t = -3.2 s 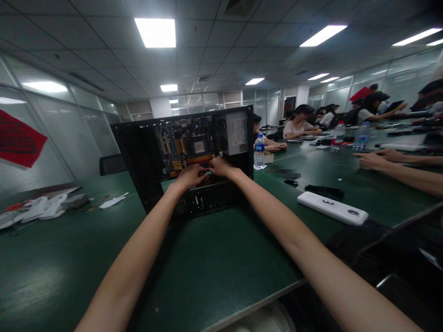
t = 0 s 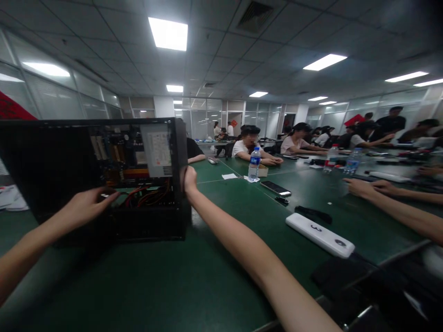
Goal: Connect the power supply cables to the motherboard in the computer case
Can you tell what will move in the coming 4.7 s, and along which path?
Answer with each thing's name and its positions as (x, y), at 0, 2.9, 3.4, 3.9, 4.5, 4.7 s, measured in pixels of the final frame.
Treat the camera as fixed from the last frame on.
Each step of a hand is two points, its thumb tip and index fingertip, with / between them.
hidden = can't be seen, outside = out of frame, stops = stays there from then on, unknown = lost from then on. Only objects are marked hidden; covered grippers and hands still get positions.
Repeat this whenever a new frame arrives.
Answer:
black open computer case: (104, 177) (65, 185) (164, 177) (177, 176) stops
multicolored power supply cable bundle: (145, 196) (145, 196) (145, 196) (145, 196) (190, 187) (188, 187)
left hand: (117, 193)/(113, 194) (71, 225)/(62, 226) (171, 212)/(156, 210) (175, 195)/(177, 184) (179, 175)/(180, 176) (180, 172)/(179, 174)
right hand: (190, 167)/(181, 167) (164, 177)/(158, 195) unknown

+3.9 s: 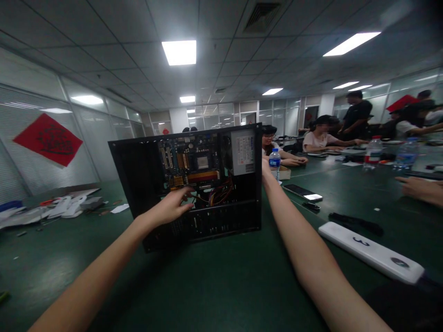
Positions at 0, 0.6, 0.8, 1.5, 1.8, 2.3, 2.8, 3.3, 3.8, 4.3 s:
multicolored power supply cable bundle: (215, 194) (195, 199) (190, 201) (176, 204) (170, 207) (172, 209) (166, 209) (171, 198) (195, 197) (202, 198)
left hand: (193, 204)/(195, 192) (196, 183)/(197, 184) (196, 181)/(196, 182) (191, 182)/(193, 170) (190, 180)/(191, 170) (188, 182)/(190, 170) (187, 176)/(187, 162) (186, 172)/(191, 164) (195, 184)/(200, 181) (200, 188)/(204, 188)
right hand: (261, 140)/(256, 149) (189, 161)/(200, 169) (194, 185)/(189, 178) (193, 178)/(188, 170) (190, 178)/(186, 170) (189, 177)/(185, 170) (189, 173)/(185, 164) (188, 164)/(185, 156) (207, 183)/(205, 182) (210, 187)/(210, 189)

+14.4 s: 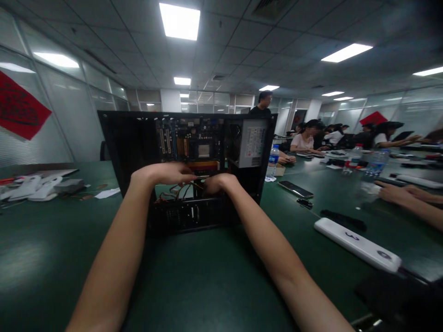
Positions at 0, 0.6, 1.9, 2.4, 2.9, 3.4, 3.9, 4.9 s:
multicolored power supply cable bundle: (201, 184) (205, 170) (203, 175) (204, 178) (207, 178) (211, 166) (208, 171) (202, 184)
left hand: (195, 178)/(191, 179) (194, 178)/(199, 172) (187, 182)/(194, 178) (199, 180)/(200, 181) (206, 178)/(204, 181) (205, 147)/(204, 150) (203, 148)/(201, 146) (197, 177)/(203, 175)

